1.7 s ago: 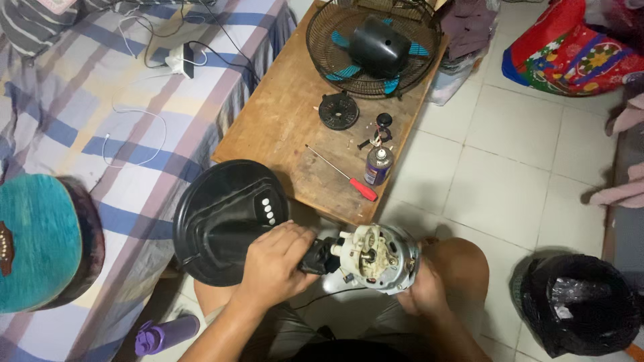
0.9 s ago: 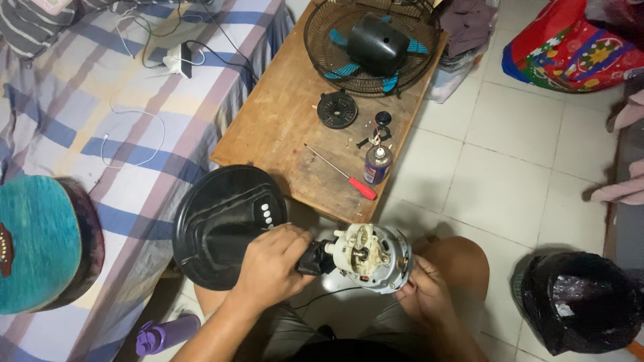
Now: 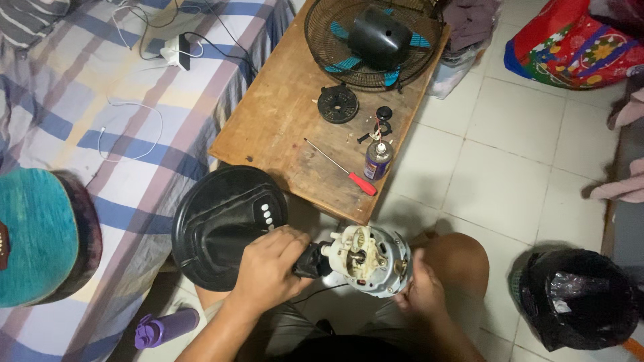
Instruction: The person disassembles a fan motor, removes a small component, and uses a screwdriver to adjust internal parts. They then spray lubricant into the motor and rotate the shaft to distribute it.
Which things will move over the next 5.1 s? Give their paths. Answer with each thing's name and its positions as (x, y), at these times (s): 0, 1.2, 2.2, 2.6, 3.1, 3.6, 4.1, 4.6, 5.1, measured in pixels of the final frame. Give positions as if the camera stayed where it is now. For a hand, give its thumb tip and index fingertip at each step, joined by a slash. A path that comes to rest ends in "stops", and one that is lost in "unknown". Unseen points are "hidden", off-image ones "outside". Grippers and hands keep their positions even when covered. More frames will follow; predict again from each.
black fan stand with exposed motor: (298, 257) (301, 257) (288, 237) (298, 231) (304, 237) (304, 239) stops
purple lubricant spray can: (377, 161) (377, 161) (379, 165) (530, 240) (505, 323) (478, 325) (505, 343) (490, 348) (489, 361)
left hand: (310, 274)/(307, 239) (316, 266)/(308, 239) (308, 250)/(294, 223) (318, 251)/(307, 221) (330, 250)/(317, 227) (326, 248)/(318, 223) (326, 254)/(316, 225) stops
right hand: (418, 254)/(400, 279) (417, 263)/(405, 258) (373, 174)/(405, 147) (541, 252)/(629, 231) (533, 323)/(528, 296) (481, 327)/(469, 284) (479, 338)/(456, 301) (472, 328)/(445, 298) (468, 332)/(442, 303)

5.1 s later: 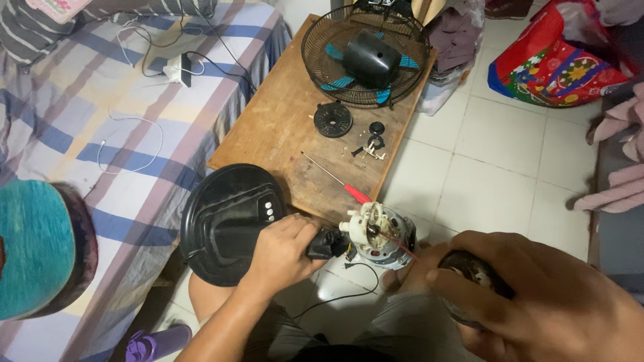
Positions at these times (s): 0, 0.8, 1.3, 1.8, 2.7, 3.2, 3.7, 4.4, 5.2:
purple lubricant spray can: (473, 290) (475, 292) (476, 289) (485, 178) (383, 158) (375, 164) stops
left hand: (326, 253)/(317, 228) (325, 258)/(316, 226) (326, 256)/(316, 227) (315, 256)/(311, 227) (318, 238)/(313, 215) (320, 253)/(314, 224) (318, 258)/(315, 226) stops
right hand: (461, 310)/(436, 281) (462, 310)/(445, 285) (459, 312)/(449, 283) (457, 200)/(493, 158) (380, 184)/(400, 156) (405, 267)/(401, 253) (425, 249)/(388, 259) (409, 261)/(400, 260) (405, 270)/(396, 266)

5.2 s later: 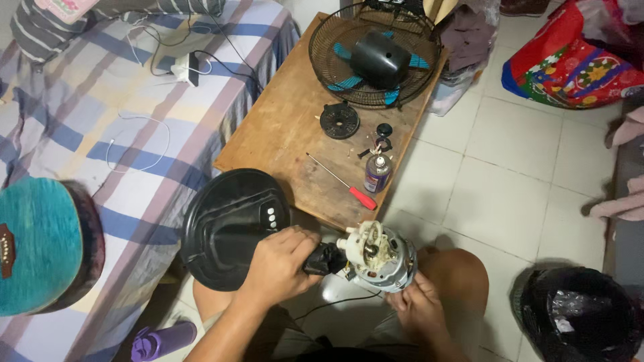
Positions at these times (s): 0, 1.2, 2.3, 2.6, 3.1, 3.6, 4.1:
right hand: (407, 281)/(398, 276) (412, 275)/(396, 278) (411, 280)/(406, 294) (410, 278)/(398, 281) (416, 272)/(398, 271) (419, 281)/(405, 298) (423, 278)/(404, 285)

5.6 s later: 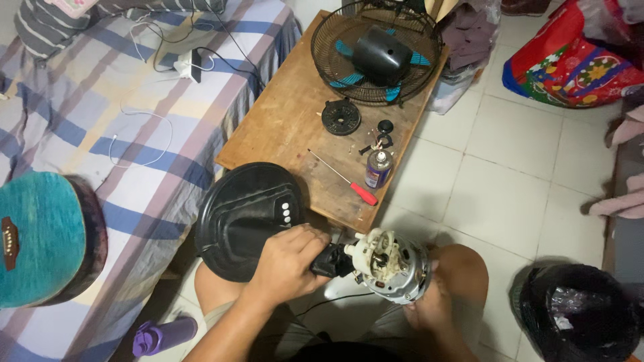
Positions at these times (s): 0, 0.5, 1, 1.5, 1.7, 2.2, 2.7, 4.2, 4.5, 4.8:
right hand: (424, 272)/(409, 269) (428, 267)/(416, 283) (434, 275)/(416, 280) (438, 272)/(418, 272) (438, 277)/(408, 268) (442, 281)/(411, 267) (441, 275)/(423, 274) (426, 270)/(410, 271) (431, 268)/(414, 267) (435, 268)/(422, 273)

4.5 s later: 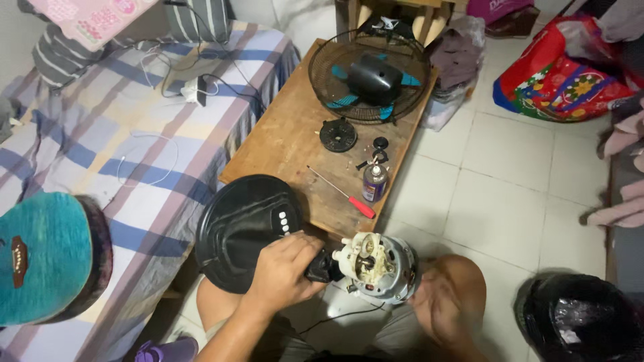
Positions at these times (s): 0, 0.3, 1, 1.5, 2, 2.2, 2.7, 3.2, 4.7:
right hand: (429, 273)/(412, 273) (433, 273)/(421, 279) (426, 277)/(415, 286) (427, 279)/(419, 289) (427, 278)/(416, 282) (438, 275)/(428, 282) (448, 279)/(427, 273) (435, 278)/(423, 282) (424, 274)/(422, 289)

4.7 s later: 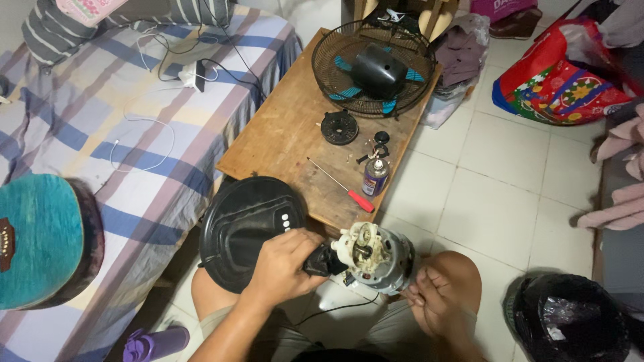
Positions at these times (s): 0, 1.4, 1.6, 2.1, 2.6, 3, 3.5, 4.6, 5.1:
black fan stand with exposed motor: (307, 257) (296, 256) (298, 253) (291, 236) (255, 156) (256, 134) (240, 127) (247, 119) (265, 124)
red-handled screwdriver: (343, 187) (343, 187) (343, 187) (343, 187) (343, 187) (343, 187) (343, 187) (349, 189) (350, 201)
left hand: (325, 272)/(320, 241) (312, 267)/(302, 240) (313, 268)/(303, 237) (313, 245)/(299, 219) (272, 149)/(248, 145) (269, 125)/(251, 124) (252, 118)/(236, 122) (263, 125)/(253, 124) (282, 119)/(256, 115)
right hand: (422, 272)/(419, 286) (406, 271)/(398, 267) (409, 265)/(404, 259) (457, 255)/(423, 267) (421, 278)/(421, 266) (362, 240)/(362, 231) (352, 214)/(354, 202) (370, 213)/(377, 205) (369, 234)/(366, 230)

